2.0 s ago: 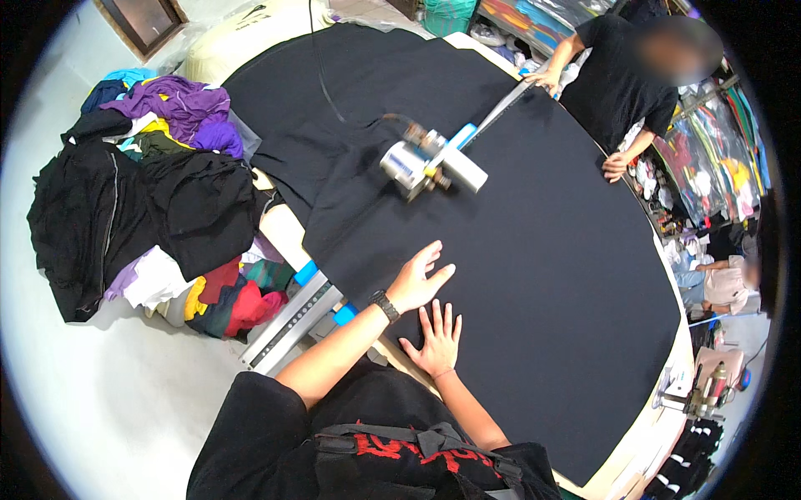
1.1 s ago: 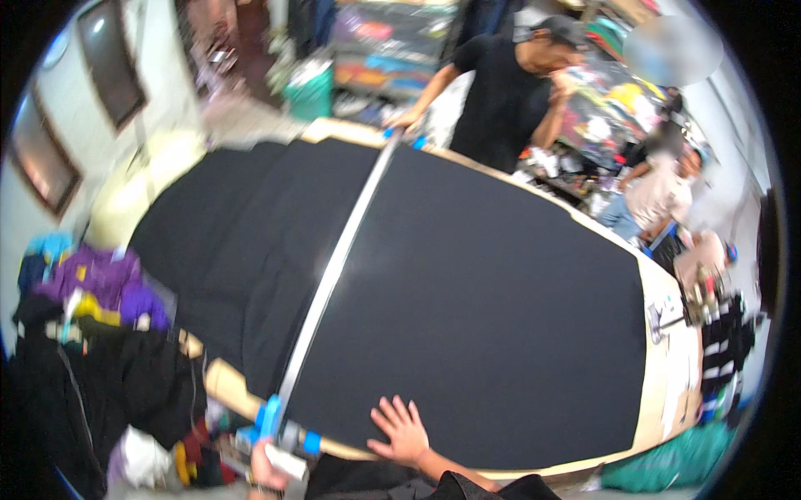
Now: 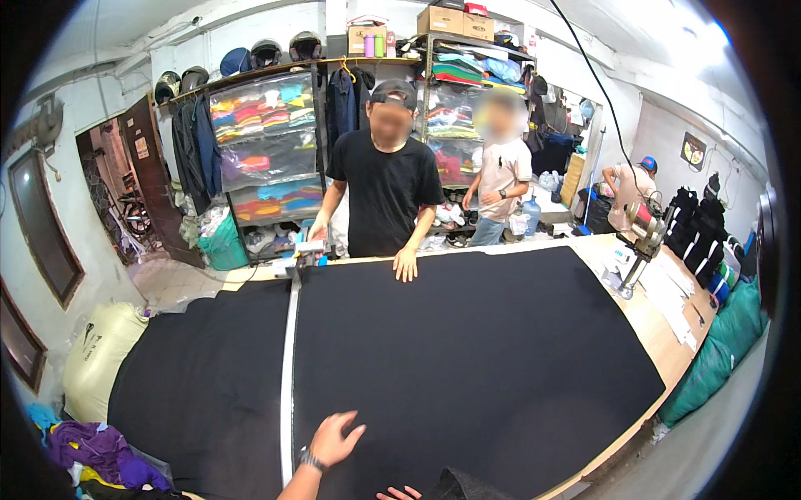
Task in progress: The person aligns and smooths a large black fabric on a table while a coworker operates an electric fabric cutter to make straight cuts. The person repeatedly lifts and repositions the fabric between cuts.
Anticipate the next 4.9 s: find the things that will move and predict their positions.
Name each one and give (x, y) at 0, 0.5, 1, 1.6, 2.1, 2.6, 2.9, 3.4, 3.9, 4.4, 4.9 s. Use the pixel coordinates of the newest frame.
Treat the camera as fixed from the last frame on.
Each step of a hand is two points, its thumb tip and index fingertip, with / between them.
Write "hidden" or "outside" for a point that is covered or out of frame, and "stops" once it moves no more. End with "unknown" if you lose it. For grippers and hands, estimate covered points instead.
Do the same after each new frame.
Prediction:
large black fabric: (206, 381) (206, 381) (206, 381) (206, 381) (213, 393) (230, 403) (262, 401) (379, 398) (372, 397) (389, 393) (386, 385)
long metal cutter guide rail: (288, 369) (285, 397) (289, 406) (294, 411) outside stops
left hand: (364, 430)/(356, 414) outside outside outside outside outside outside (245, 488)/(256, 475) (264, 488)/(271, 488) outside/(256, 491) (268, 487)/(279, 476)
right hand: outside/(382, 498) outside outside outside outside outside outside (603, 440)/(601, 408) (542, 454)/(554, 448) (554, 446)/(555, 439) (569, 415)/(570, 411)

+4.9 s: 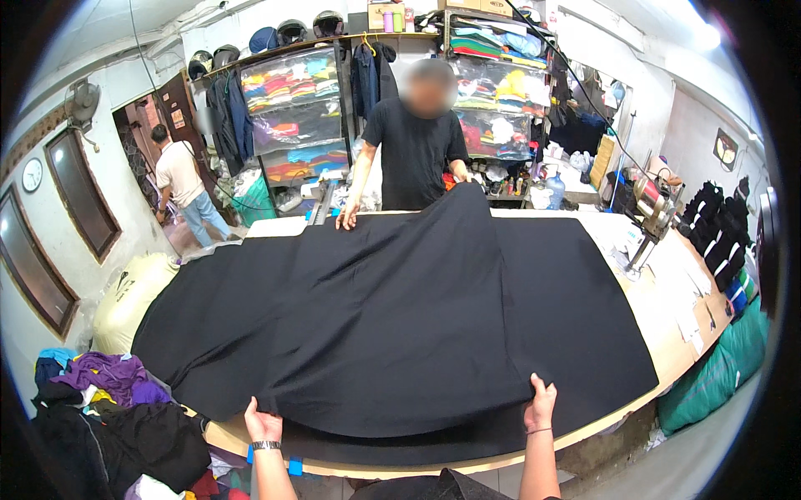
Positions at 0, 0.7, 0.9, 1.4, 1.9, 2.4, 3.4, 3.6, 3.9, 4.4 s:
large black fabric: (369, 319) (376, 335) (375, 320) (396, 334) (403, 352) (408, 355) (399, 359) (398, 355) (400, 352) (389, 343)
left hand: (250, 395)/(262, 387) (256, 395)/(267, 391) (247, 394)/(261, 394) (215, 406)/(222, 399) (228, 421)/(237, 426) (230, 423)/(234, 429) (238, 432)/(242, 435) (235, 436)/(244, 440) (283, 440)/(257, 429) unknown
right hand: (534, 376)/(537, 372) (537, 415)/(540, 413) (552, 395)/(556, 391) (564, 403)/(566, 401) (537, 429)/(540, 431) (545, 427)/(545, 433) (547, 432)/(550, 433) (545, 434)/(548, 435) (540, 444)/(544, 433) (511, 359)/(517, 345)

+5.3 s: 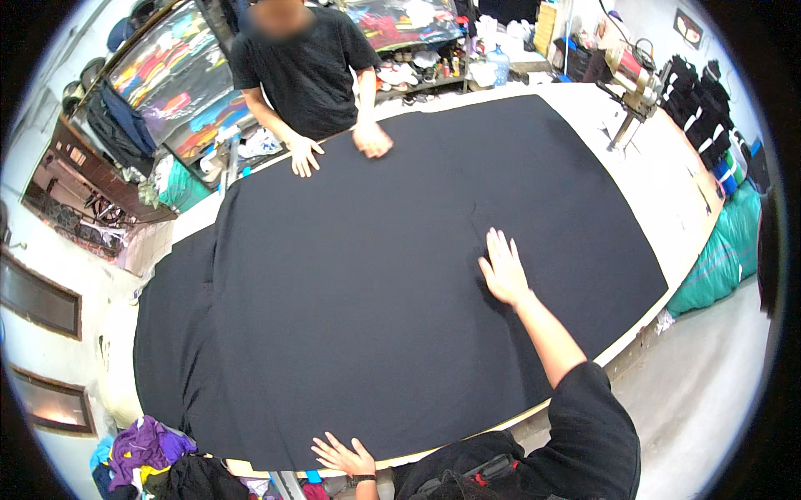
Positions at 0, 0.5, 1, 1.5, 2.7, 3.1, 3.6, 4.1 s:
left hand: (352, 440)/(324, 433) (273, 428)/(252, 423) (251, 430)/(239, 427) (267, 438)/(239, 433) (275, 431)/(260, 420) (325, 457)/(318, 458) (274, 436)/(271, 429) (312, 440)/(286, 427)
right hand: (483, 261)/(491, 236) (418, 383)/(419, 355) (378, 438)/(379, 409) (380, 445)/(382, 411) (382, 446)/(381, 405) (378, 446)/(379, 406) (443, 397)/(453, 371) (543, 362)/(558, 346)

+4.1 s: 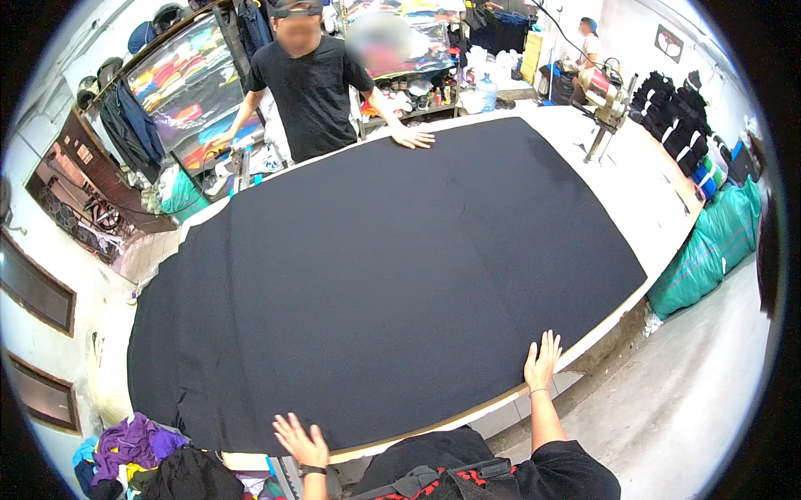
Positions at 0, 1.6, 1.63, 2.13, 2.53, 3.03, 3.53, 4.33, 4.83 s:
electric fabric cutter with blue handle: (238, 150) (293, 415) (297, 430) (298, 469) (255, 291) (235, 161) stops
large black fabric: (363, 287) (363, 287) (363, 287) (363, 287) (363, 287) (363, 287) (363, 287) (192, 348) (203, 347)
long metal cutter guide rail: (287, 477) (287, 477) (287, 477) (287, 477) (287, 477) (243, 324) (241, 345) (250, 326) (250, 326)
left hand: (314, 428)/(288, 415) (292, 425)/(296, 418) (293, 434)/(294, 429) (265, 448)/(279, 442) (274, 290)/(271, 279) (285, 469)/(283, 470) (303, 487)/(306, 486) (277, 441)/(267, 437) (286, 416)/(293, 416)
right hand: (533, 345)/(546, 330) (392, 424)/(375, 402) (393, 424)/(376, 402) (390, 430)/(377, 409) (379, 428)/(368, 408) (320, 439)/(307, 423) (306, 456)/(300, 431) (349, 436)/(343, 430) (345, 427)/(336, 420)

